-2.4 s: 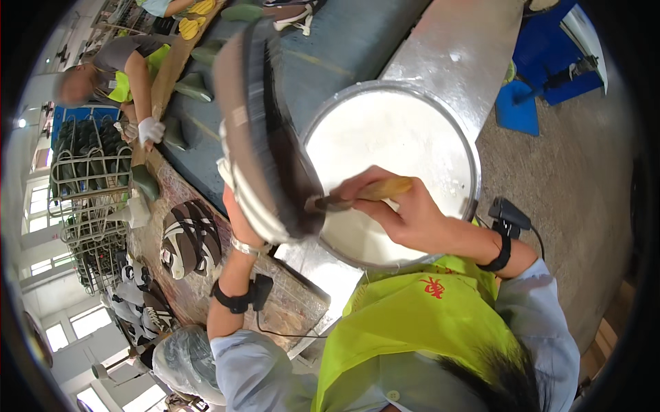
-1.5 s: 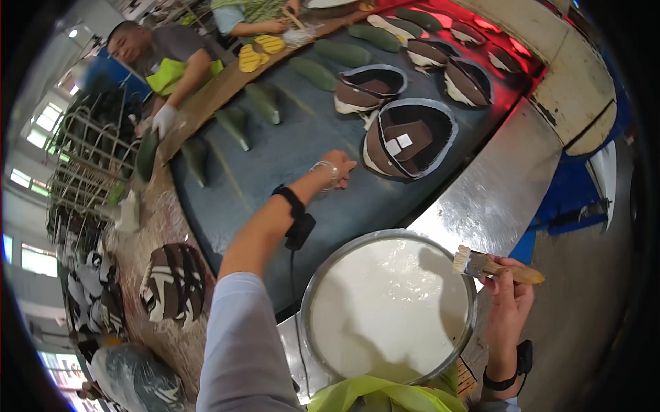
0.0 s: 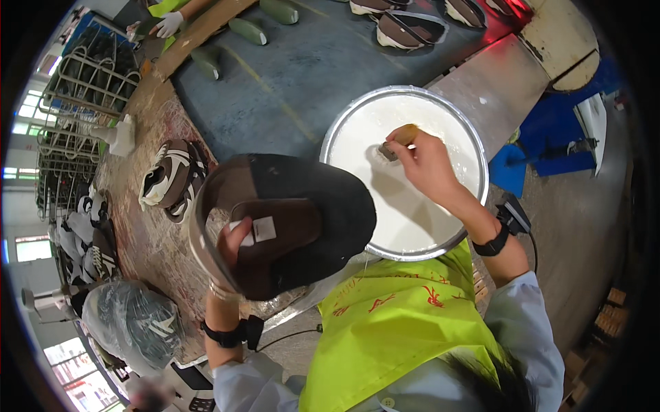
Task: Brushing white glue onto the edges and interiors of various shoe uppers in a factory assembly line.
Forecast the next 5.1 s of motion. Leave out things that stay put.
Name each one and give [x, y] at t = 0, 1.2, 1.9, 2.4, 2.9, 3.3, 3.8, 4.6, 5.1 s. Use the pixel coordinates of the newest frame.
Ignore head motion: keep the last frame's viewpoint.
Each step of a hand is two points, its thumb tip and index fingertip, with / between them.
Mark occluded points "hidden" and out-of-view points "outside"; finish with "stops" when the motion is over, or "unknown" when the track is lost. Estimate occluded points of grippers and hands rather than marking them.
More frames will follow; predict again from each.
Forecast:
wooden-handled glue brush: [398, 141] [419, 150] [402, 168] [389, 168] [389, 184] [377, 131] [467, 117] [445, 125] [441, 152]
brown shoe upper with white stripes: [280, 227] [275, 185] [308, 168] [312, 165] [271, 159] [253, 165] [317, 57] [340, 19] [340, 19]
brown shoe upper with white stripes: [168, 175] [168, 175] [168, 175] [168, 175] [168, 175] [168, 175] [168, 175] [164, 177] [117, 210]
left hand: [264, 245]/[257, 220] [296, 224]/[286, 211] [288, 202]/[287, 188] [292, 189]/[290, 185] [274, 169]/[257, 151] [282, 193]/[270, 167] [304, 66]/[311, 67] [152, 185]/[150, 154] [116, 227]/[106, 206]
right hand: [396, 147]/[395, 144] [416, 149]/[409, 144] [404, 171]/[397, 164] [390, 178]/[384, 165] [388, 182]/[373, 182] [377, 143]/[372, 127] [467, 117]/[462, 111] [455, 125]/[446, 116] [450, 154]/[438, 143]

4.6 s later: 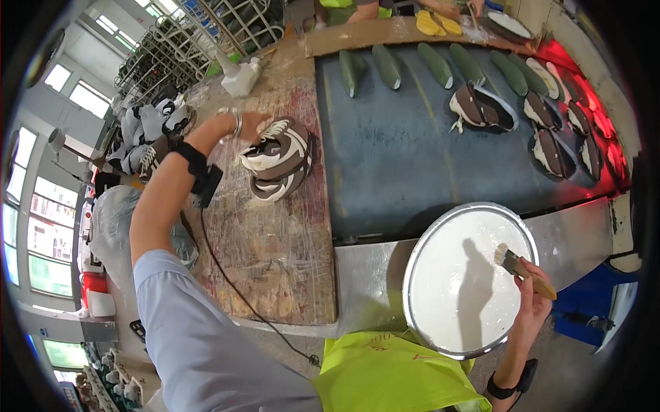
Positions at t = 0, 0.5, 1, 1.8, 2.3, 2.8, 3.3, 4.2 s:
wooden-handled glue brush: [524, 271] [511, 293] [481, 260] [476, 287] [472, 290] [494, 268] [474, 292] [490, 287]
brown shoe upper with white stripes: [276, 149] [215, 148] [351, 277] [409, 286] [417, 270] [399, 281] [415, 249] [460, 254]
left hand: [257, 145]/[270, 116] [200, 157]/[202, 132] [323, 268]/[325, 248] [385, 251]/[388, 235] [377, 275]/[382, 255] [363, 304]/[389, 299] [379, 285]/[391, 253] [413, 238]/[411, 222]
right hand: [531, 276]/[529, 265] [516, 298]/[514, 285] [478, 263]/[479, 258] [472, 295]/[473, 290] [478, 288]/[471, 280] [500, 269]/[491, 259] [485, 287]/[472, 283] [488, 289]/[484, 281]

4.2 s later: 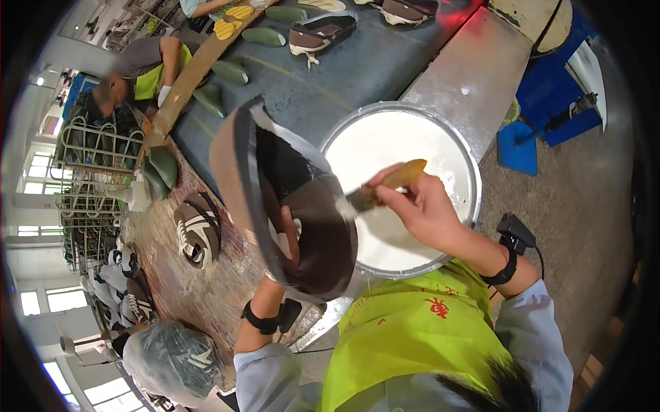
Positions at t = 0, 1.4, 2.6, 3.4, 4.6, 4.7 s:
wooden-handled glue brush: [382, 186] [395, 192] [472, 119] [446, 128] [372, 180] [370, 179]
brown shoe upper with white stripes: [286, 201] [280, 182] [347, 40] [384, 33] stops
brown shoe upper with white stripes: [197, 229] [197, 229] hidden [202, 233] [320, 250] [324, 252]
left hand: [285, 211]/[278, 199] [268, 185]/[258, 175] [317, 62]/[322, 62] [207, 242]/[198, 214] [301, 256]/[303, 235] [307, 256]/[309, 233]
right hand: [380, 191]/[372, 186] [402, 185]/[389, 182] [474, 122]/[469, 115] [457, 132]/[447, 122] [373, 181]/[366, 178] [370, 183]/[362, 180]

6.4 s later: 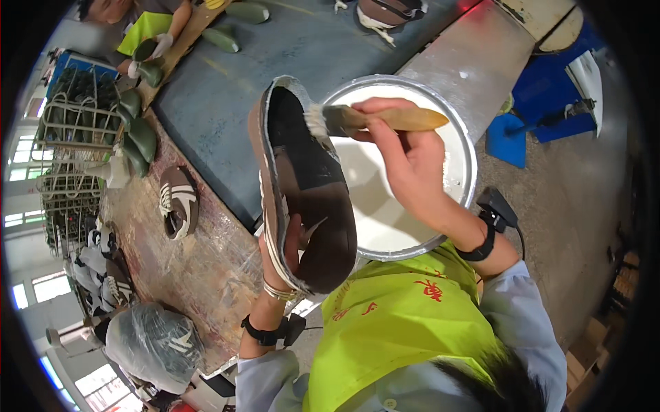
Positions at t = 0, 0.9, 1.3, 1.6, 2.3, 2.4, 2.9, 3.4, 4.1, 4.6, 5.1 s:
wooden-handled glue brush: [374, 119] [373, 205] [363, 148] [380, 120] [426, 86] [422, 90] [421, 134] [384, 145] [365, 151] [384, 181] [395, 155]
brown shoe upper with white stripes: [303, 187] [277, 180] [234, 202] [260, 110] [304, 14] stops
brown shoe upper with white stripes: [178, 203] [178, 203] [178, 203] [178, 203] [178, 203] [178, 203] [168, 216] [220, 257] [313, 235] [284, 224] [238, 202]
left hand: [294, 218]/[291, 211] [263, 184]/[252, 166] [266, 196]/[253, 173] [267, 142]/[265, 137] [229, 107]/[228, 89] [188, 175]/[187, 148] [170, 234]/[165, 221] [214, 287]/[214, 273] [291, 238]/[294, 218] [256, 217]/[259, 202] [269, 230]/[267, 220]
right hand: [372, 127]/[365, 118] [372, 202]/[359, 198] [362, 155]/[353, 146] [378, 124]/[366, 117] [440, 80]/[431, 75] [438, 85]/[427, 79] [435, 131]/[422, 120] [381, 149]/[376, 142] [365, 156]/[354, 149] [384, 188]/[378, 181] [392, 157]/[391, 152]

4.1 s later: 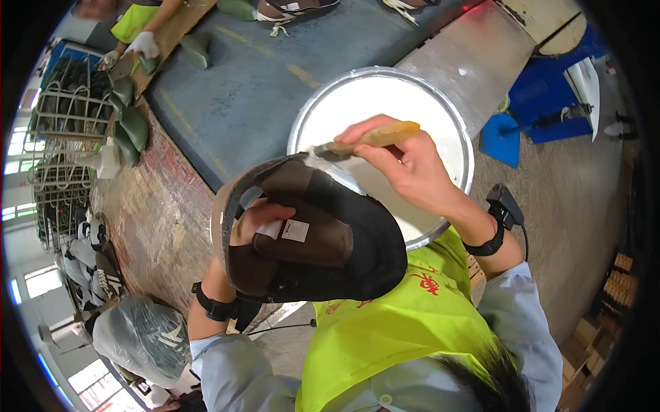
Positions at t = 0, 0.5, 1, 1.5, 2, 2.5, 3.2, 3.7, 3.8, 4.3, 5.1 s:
wooden-handled glue brush: [363, 142] [381, 174] [392, 148] [389, 136] [382, 149] [379, 162] [443, 96] [472, 97] [466, 95] [432, 119] [444, 115]
brown shoe upper with white stripes: [307, 229] [279, 217] [230, 194] [294, 168] [291, 137] [267, 153] [311, 5] [375, 14] stops
left hand: [284, 231]/[287, 210] [248, 209]/[251, 194] [260, 223]/[258, 213] [298, 210]/[291, 196] [280, 175]/[279, 169] [276, 174]/[262, 150] [272, 48]/[274, 40] [319, 32]/[319, 31] [293, 43]/[294, 43] [193, 221]/[200, 213] [194, 304]/[197, 290]
right hand: [364, 148]/[352, 140] [381, 181]/[375, 173] [389, 150]/[388, 145] [391, 134]/[381, 128] [383, 151]/[375, 141] [374, 165]/[362, 160] [434, 103]/[433, 91] [476, 102]/[470, 91] [470, 102]/[464, 90] [445, 119]/[426, 104] [457, 121]/[427, 87]

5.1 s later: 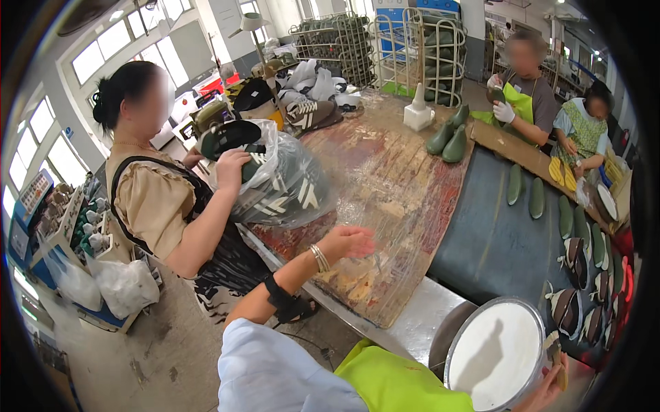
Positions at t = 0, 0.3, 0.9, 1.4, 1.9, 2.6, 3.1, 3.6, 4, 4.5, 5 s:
wooden-handled glue brush: [557, 358] [548, 362] [542, 363] [544, 361] [543, 364] [537, 369] [529, 371] [517, 353] [524, 343] [523, 339] [505, 354]
green shoe upper with white stripes: hidden hidden [340, 161] [340, 161] [340, 161] [423, 208] [424, 206] [383, 213] [454, 308] [474, 332] [489, 302]
left hand: [367, 236]/[372, 235] [381, 254]/[387, 255] [425, 259]/[429, 261] [438, 189]/[439, 188] [431, 319]/[433, 323] [391, 205]/[418, 195] [391, 204]/[420, 195] [364, 251]/[363, 215] [444, 293]/[456, 287] [470, 315]/[478, 312] [466, 291]/[468, 289]
right hand: [561, 360]/[562, 348] [548, 366]/[551, 356] [542, 368]/[546, 358] [547, 369]/[549, 359] [544, 369]/[548, 358] [541, 375]/[542, 367] [530, 377]/[534, 368] [517, 353]/[518, 347] [523, 342]/[522, 340] [520, 342]/[522, 337] [507, 354]/[504, 352]

